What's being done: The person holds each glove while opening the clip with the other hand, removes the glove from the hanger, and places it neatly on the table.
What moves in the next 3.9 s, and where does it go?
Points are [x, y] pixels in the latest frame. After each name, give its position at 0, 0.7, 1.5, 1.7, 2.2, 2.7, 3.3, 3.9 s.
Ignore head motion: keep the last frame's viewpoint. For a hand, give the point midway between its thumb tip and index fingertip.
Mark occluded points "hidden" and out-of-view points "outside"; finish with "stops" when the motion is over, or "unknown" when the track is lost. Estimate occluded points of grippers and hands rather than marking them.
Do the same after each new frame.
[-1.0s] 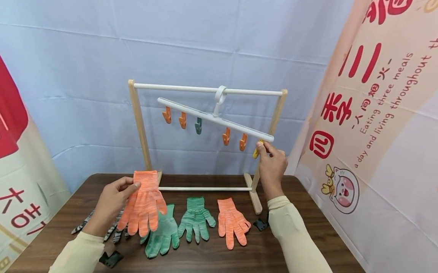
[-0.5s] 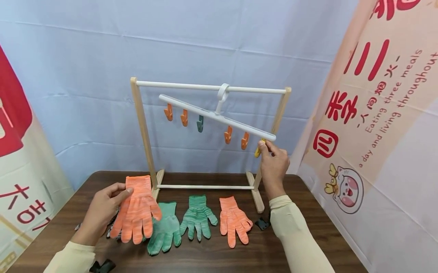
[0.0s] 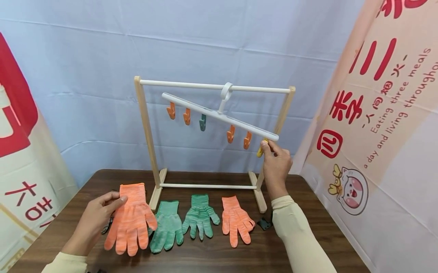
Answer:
orange knit glove: [131, 218] [127, 236] [126, 250] [126, 254] [125, 256] [129, 255] stops
left hand: [133, 195] [130, 212] [132, 230] [131, 234] [127, 240] [120, 236] [142, 198] [175, 184]

